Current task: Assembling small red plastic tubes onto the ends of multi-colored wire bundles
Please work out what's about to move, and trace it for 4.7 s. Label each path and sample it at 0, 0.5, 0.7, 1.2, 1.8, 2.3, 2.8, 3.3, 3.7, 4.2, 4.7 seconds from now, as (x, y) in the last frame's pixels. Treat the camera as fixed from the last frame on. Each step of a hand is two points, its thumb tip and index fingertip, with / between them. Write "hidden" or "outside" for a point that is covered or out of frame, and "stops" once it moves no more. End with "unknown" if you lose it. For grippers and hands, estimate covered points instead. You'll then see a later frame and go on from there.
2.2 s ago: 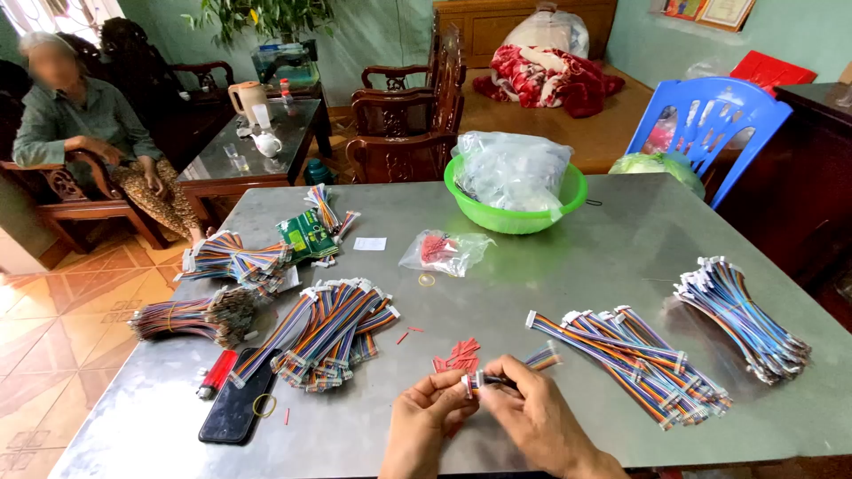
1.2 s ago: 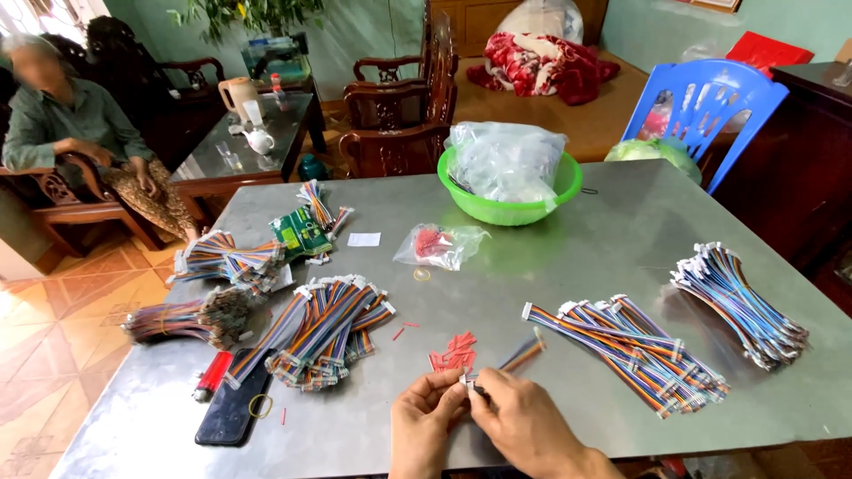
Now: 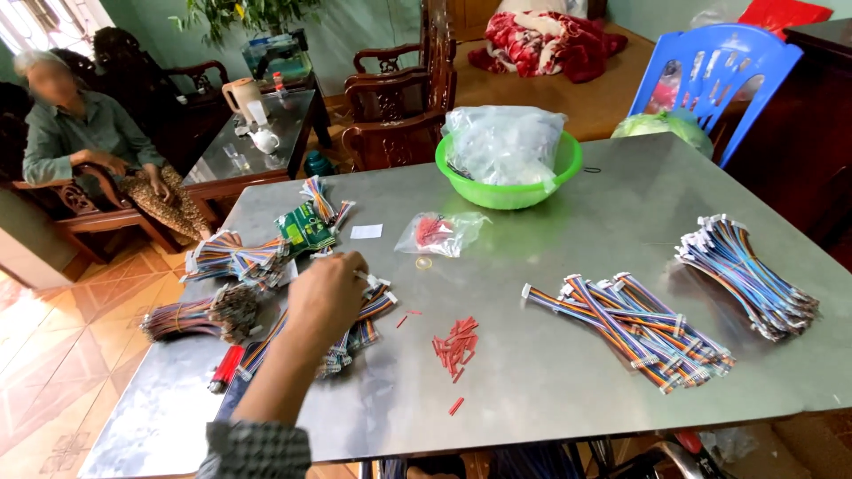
small black insertion tool with white tip: hidden hidden (460, 412) (514, 344) (498, 369) (497, 371) (498, 369) (501, 358) (511, 363) (497, 374) (492, 377)
multi-colored ribbon cable: (362, 277) (374, 278) (402, 260) (456, 303) (548, 344) (541, 343) (541, 352) (527, 355) (537, 349) (533, 344) (524, 337)
left hand: (357, 276)/(363, 277) (313, 258)/(327, 247) (344, 301)/(341, 279) (416, 345)/(412, 330) (473, 365)/(476, 349) (474, 361)/(476, 348) (474, 366)/(480, 354) (473, 364)/(478, 352) (475, 366)/(477, 354) (485, 376)/(485, 367) (477, 373)/(477, 364)

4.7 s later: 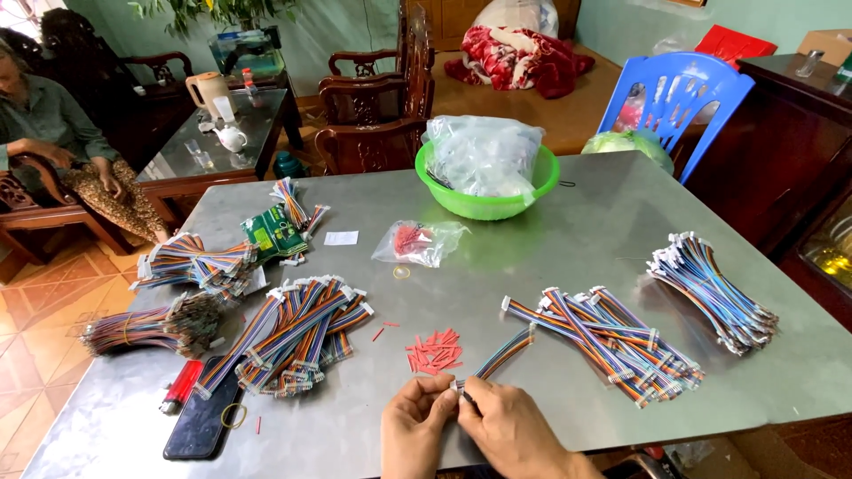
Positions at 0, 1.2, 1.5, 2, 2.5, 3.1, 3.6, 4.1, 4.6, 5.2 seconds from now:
small black insertion tool with white tip: (467, 397) (509, 403) (566, 353) (480, 365) (491, 362) (483, 387) (478, 392) (480, 384) (471, 393) (464, 393)
multi-colored ribbon cable: (501, 355) (476, 403) (552, 357) (582, 362) stops
multi-colored ribbon cable: hidden hidden hidden hidden (296, 286) (509, 349) (514, 359) (518, 360) (501, 355) (498, 356)
left hand: (452, 393)/(452, 382) (442, 386)/(423, 366) (383, 332)/(393, 311) (325, 310)/(348, 293) (278, 269)/(292, 266) (438, 379)/(439, 362) (450, 389)/(457, 376) (456, 383)/(455, 375) (458, 393)/(456, 387) (452, 387)/(452, 377)
right hand: (464, 399)/(479, 406) (493, 430)/(520, 431) (550, 373)/(571, 379) (468, 377)/(473, 373) (488, 368)/(479, 368) (480, 391)/(455, 358) (453, 403)/(449, 381) (473, 389)/(480, 398) (467, 394)/(484, 404) (462, 396)/(474, 406)

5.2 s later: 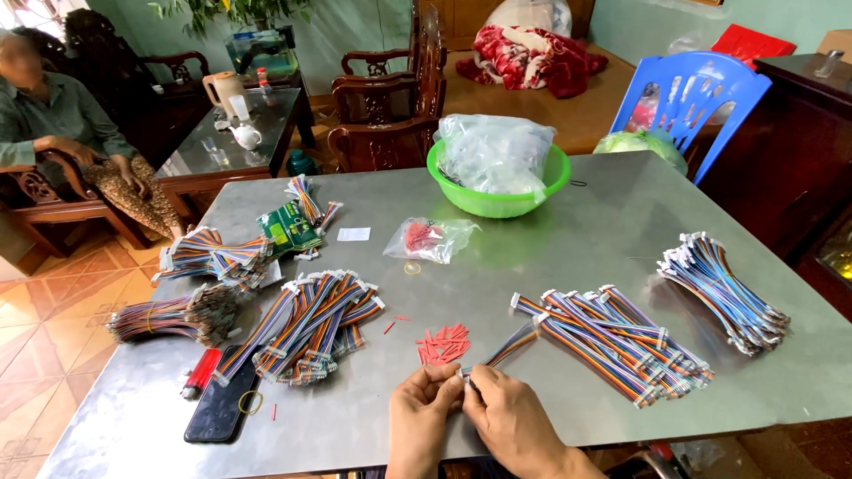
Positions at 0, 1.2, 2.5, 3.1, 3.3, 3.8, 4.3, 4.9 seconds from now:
small black insertion tool with white tip: (473, 385) (454, 362) (509, 397) (490, 401) (485, 399) (491, 374) (486, 390) (494, 384)
multi-colored ribbon cable: (506, 350) (573, 364) stops
multi-colored ribbon cable: hidden (305, 258) (462, 378) (527, 381) (536, 381) (521, 368) (517, 372) (475, 398)
left hand: (460, 380)/(460, 370) (322, 265)/(335, 253) (420, 361)/(433, 341) (451, 382)/(453, 368) (457, 385)/(461, 372) (456, 382)/(458, 372) (458, 385)/(460, 375) (451, 393)/(458, 386)
right hand: (470, 388)/(482, 398) (451, 371)/(454, 364) (500, 405)/(480, 367) (487, 403)/(467, 371) (470, 397)/(462, 376) (476, 396)/(483, 382) (481, 392)/(499, 404) (486, 387)/(502, 405)

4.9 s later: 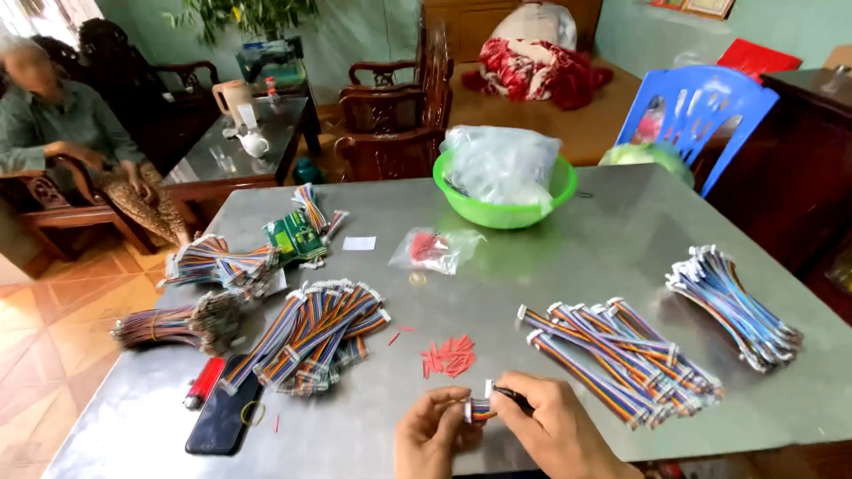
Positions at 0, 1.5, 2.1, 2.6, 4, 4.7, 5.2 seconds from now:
small black insertion tool with white tip: (506, 394) (488, 404) (482, 404) (607, 345) (500, 353) (501, 398) (491, 412)
multi-colored ribbon cable: (486, 408) (531, 378) (521, 377) (589, 355) hidden hidden hidden
multi-colored ribbon cable: hidden hidden hidden hidden (337, 259) (525, 366) (536, 392)
left hand: (461, 402)/(468, 395) (475, 405)/(477, 393) (461, 402)/(462, 391) (386, 325)/(381, 311) (337, 262)/(351, 246) (451, 386)/(453, 371) (468, 397)/(476, 388)
right hand: (497, 397)/(514, 416) (489, 405)/(507, 417) (478, 410)/(495, 419) (590, 364)/(600, 345) (495, 361)/(501, 360) (492, 401)/(476, 370) (475, 412)/(460, 382)

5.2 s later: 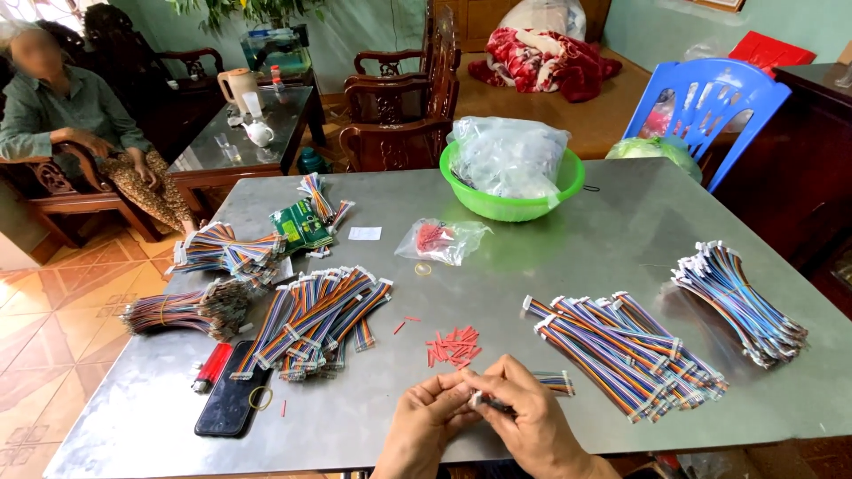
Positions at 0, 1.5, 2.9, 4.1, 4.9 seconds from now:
small black insertion tool with white tip: (491, 402) (513, 363) (472, 362) (487, 389) (498, 368)
multi-colored ribbon cable: (535, 383) (504, 363) hidden hidden hidden
multi-colored ribbon cable: hidden hidden (373, 281) (536, 363) (529, 362)
left hand: (469, 387)/(476, 378) (455, 372)/(458, 361) (350, 266)/(362, 246) (459, 383)/(459, 369) (462, 379)/(464, 368)
right hand: (475, 402)/(461, 372) (498, 384)/(498, 350) (464, 372)/(463, 371) (474, 392)/(464, 375) (479, 393)/(478, 372)

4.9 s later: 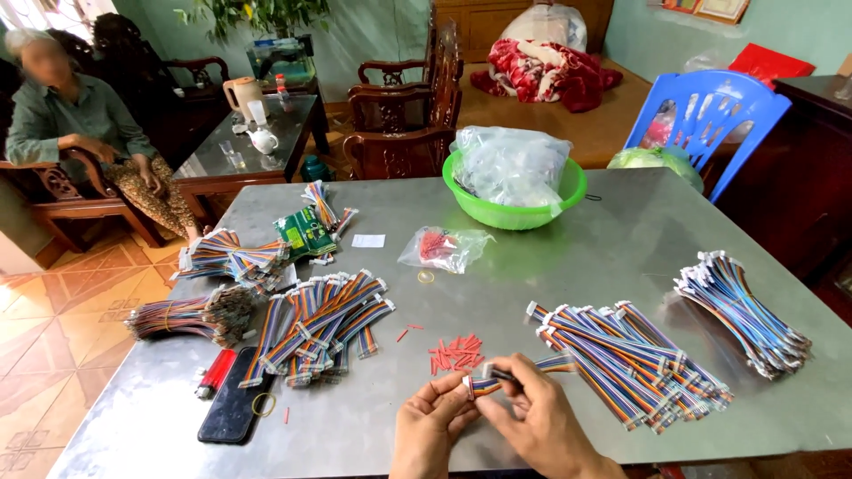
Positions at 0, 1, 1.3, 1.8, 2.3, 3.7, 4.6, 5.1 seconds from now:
small black insertion tool with white tip: (502, 375) (481, 393) (523, 367) (495, 401) (478, 365) (520, 352) (493, 401) (492, 397)
multi-colored ribbon cable: (532, 370) (513, 367) (513, 374) hidden hidden hidden hidden hidden
multi-colored ribbon cable: hidden hidden hidden hidden (358, 276) (439, 332) (538, 374) (532, 380)
left hand: (466, 387)/(467, 375) (465, 390)/(462, 371) (461, 371)/(457, 357) (370, 290)/(379, 285) (368, 273)/(386, 265) (393, 368)/(391, 354) (466, 392)/(468, 377) (471, 395)/(476, 383)
right hand: (482, 400)/(481, 379) (477, 397)/(490, 406) (511, 377)/(521, 373) (494, 408)/(481, 407) (477, 370)/(477, 369) (520, 358)/(495, 356) (483, 402)/(471, 380) (477, 410)/(464, 375)

